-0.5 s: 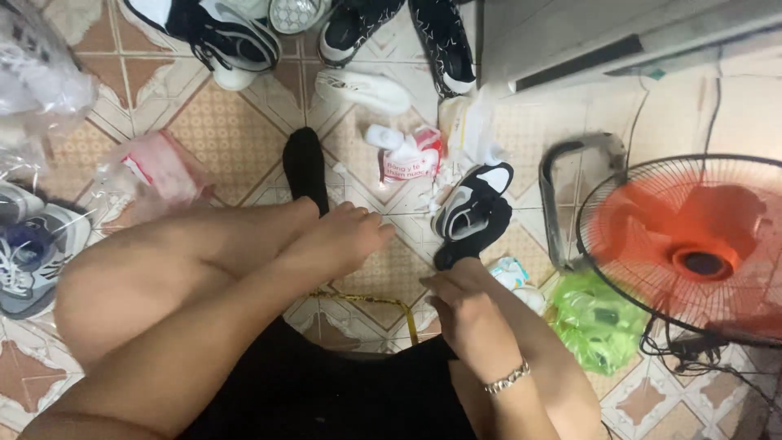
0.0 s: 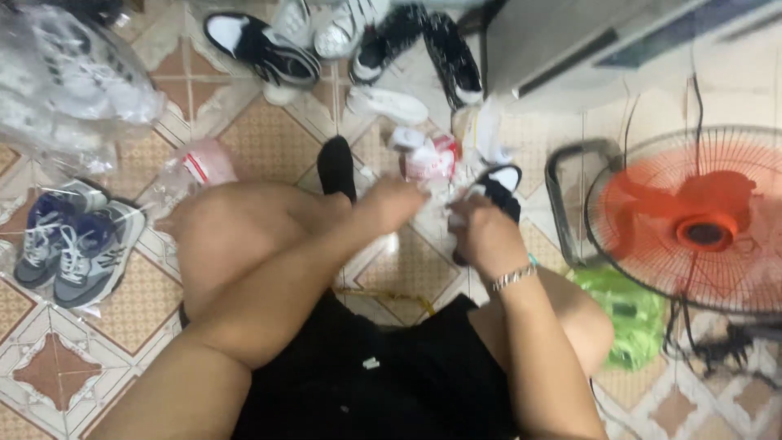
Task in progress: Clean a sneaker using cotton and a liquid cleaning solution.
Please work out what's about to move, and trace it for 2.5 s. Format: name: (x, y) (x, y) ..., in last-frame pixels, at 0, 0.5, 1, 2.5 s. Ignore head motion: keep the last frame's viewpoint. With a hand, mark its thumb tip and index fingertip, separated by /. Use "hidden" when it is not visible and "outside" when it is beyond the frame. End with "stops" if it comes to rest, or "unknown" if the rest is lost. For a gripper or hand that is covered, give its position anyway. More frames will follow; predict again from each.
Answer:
black and white sneaker: (260, 49) (260, 49) (260, 49) (243, 86)
left hand: (414, 204)/(423, 199) (389, 171)/(396, 153) (391, 170)/(404, 148) (231, 45)/(229, 58)
right hand: (456, 231)/(454, 212) (460, 200)/(478, 170) (430, 233)/(435, 206) (469, 195)/(493, 198)

